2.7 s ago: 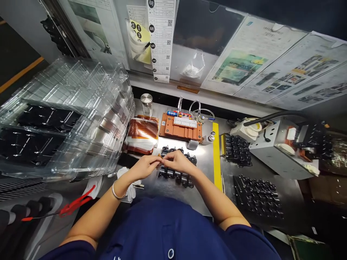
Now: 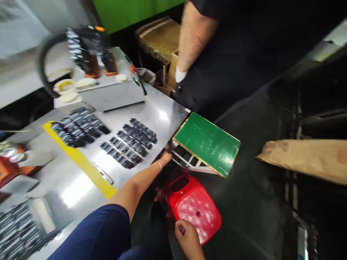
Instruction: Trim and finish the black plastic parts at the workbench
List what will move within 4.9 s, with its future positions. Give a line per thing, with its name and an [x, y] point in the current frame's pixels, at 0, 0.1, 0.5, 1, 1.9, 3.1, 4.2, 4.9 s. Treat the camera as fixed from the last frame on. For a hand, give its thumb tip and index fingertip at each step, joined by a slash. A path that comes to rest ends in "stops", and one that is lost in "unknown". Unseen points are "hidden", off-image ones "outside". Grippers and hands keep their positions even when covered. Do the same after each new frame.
long black plastic part: [24, 225] [24, 225] [24, 225] [24, 225] [24, 225] [24, 225] [10, 200] outside
right hand: [175, 228]/[174, 233] [172, 220]/[171, 226] [90, 224]/[91, 231] outside outside outside [5, 209]/[25, 195] outside

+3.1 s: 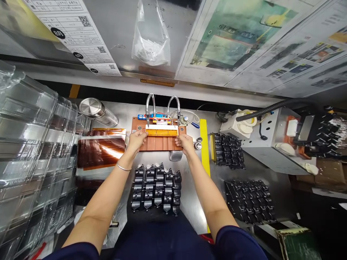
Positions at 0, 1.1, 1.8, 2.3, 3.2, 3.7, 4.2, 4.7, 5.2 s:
long black plastic part: [177, 191] [184, 176] [166, 136] [163, 141] [163, 134] [164, 169] [129, 210] [139, 214] [152, 212]
small grey-white wiping cloth: [176, 155] [176, 155] [176, 155] [176, 155] [176, 155] [176, 155] [178, 155] [189, 159] [199, 157]
left hand: [147, 132]/[144, 136] [141, 153]/[141, 154] [159, 147]/[160, 142] [154, 150]/[158, 148] [155, 138]/[157, 134] [152, 183]/[153, 175] [124, 248]/[114, 232] [127, 248]/[126, 244] [138, 259]/[138, 241]
right hand: [177, 136]/[178, 137] [186, 185]/[187, 177] [180, 138]/[180, 131] [175, 149]/[177, 142] [195, 123]/[193, 119] [175, 178]/[171, 167] [179, 159]/[180, 156] [187, 163]/[190, 155] [191, 165]/[193, 153]

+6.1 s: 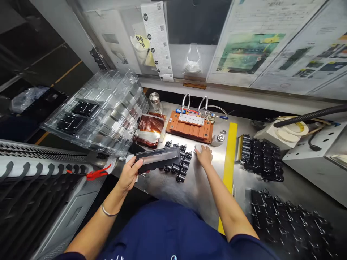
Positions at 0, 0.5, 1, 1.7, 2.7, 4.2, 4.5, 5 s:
amber film strip: hidden hidden hidden [143, 134] [181, 136] [207, 132] [200, 130] [191, 119]
long black plastic part: [157, 158] [105, 88] [113, 91] [117, 89] [117, 89] hidden hidden hidden
left hand: [142, 160]/[143, 157] [97, 93]/[91, 84] [100, 107]/[100, 95] [143, 135]/[143, 135] [142, 131]/[142, 131] [227, 121]/[229, 122] [227, 128]/[225, 127] [182, 121]/[180, 123]
right hand: [196, 149]/[202, 145] [184, 142]/[185, 138] [150, 139]/[150, 131] [150, 141]/[151, 138] [198, 141]/[199, 143] [215, 140]/[210, 140] [208, 137]/[205, 137] [204, 128]/[205, 128]

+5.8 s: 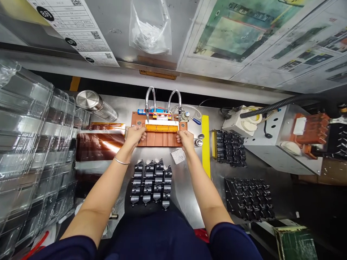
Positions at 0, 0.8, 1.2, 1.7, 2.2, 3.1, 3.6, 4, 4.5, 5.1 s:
amber film strip: hidden hidden hidden hidden hidden hidden hidden hidden [107, 168] [108, 207]
long black plastic part: [167, 186] [169, 185] [164, 142] [163, 129] [162, 127] outside outside outside stops
left hand: [146, 128]/[144, 130] [140, 138]/[140, 140] [146, 150]/[148, 144] [153, 136]/[159, 133] [150, 131]/[144, 124] unknown
right hand: [178, 132]/[179, 134] [165, 195]/[166, 190] [170, 154]/[167, 145] [194, 125]/[194, 120] [180, 130]/[182, 122] [140, 219]/[140, 195] [133, 186]/[131, 179] [118, 151]/[123, 152] [131, 168]/[131, 167] [112, 217]/[111, 210]

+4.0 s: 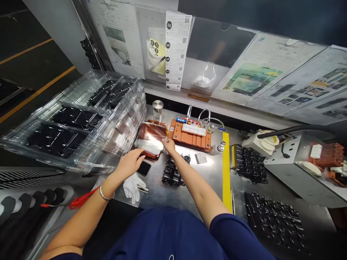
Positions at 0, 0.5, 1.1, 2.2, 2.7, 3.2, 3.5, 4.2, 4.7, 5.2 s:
amber film strip: hidden [159, 144] [165, 160] [221, 162] [212, 158] [205, 138] [197, 133] [195, 130] stops
left hand: [143, 155]/[144, 150] [153, 148]/[151, 148] [165, 168]/[170, 168] [145, 137]/[142, 133] [225, 133]/[226, 131] [202, 134]/[198, 139] [187, 132]/[184, 132] [185, 128]/[181, 129] [186, 129]/[181, 129] [179, 132]/[178, 134]
right hand: [162, 139]/[164, 142] [171, 150]/[170, 151] [167, 166]/[164, 165] [222, 167]/[217, 167] [216, 161]/[212, 162] [213, 142]/[212, 143] [207, 138]/[207, 139] [205, 136]/[207, 137] [204, 136]/[207, 138] unknown

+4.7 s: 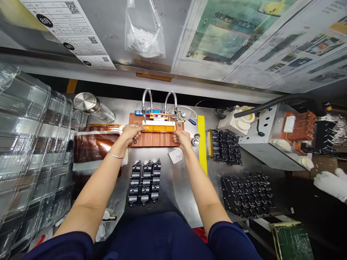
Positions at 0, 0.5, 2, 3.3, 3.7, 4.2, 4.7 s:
long black plastic part: [156, 181] hidden [158, 131] hidden outside outside hidden
left hand: [147, 128]/[139, 130] [137, 136]/[135, 140] [149, 137]/[141, 130] unknown

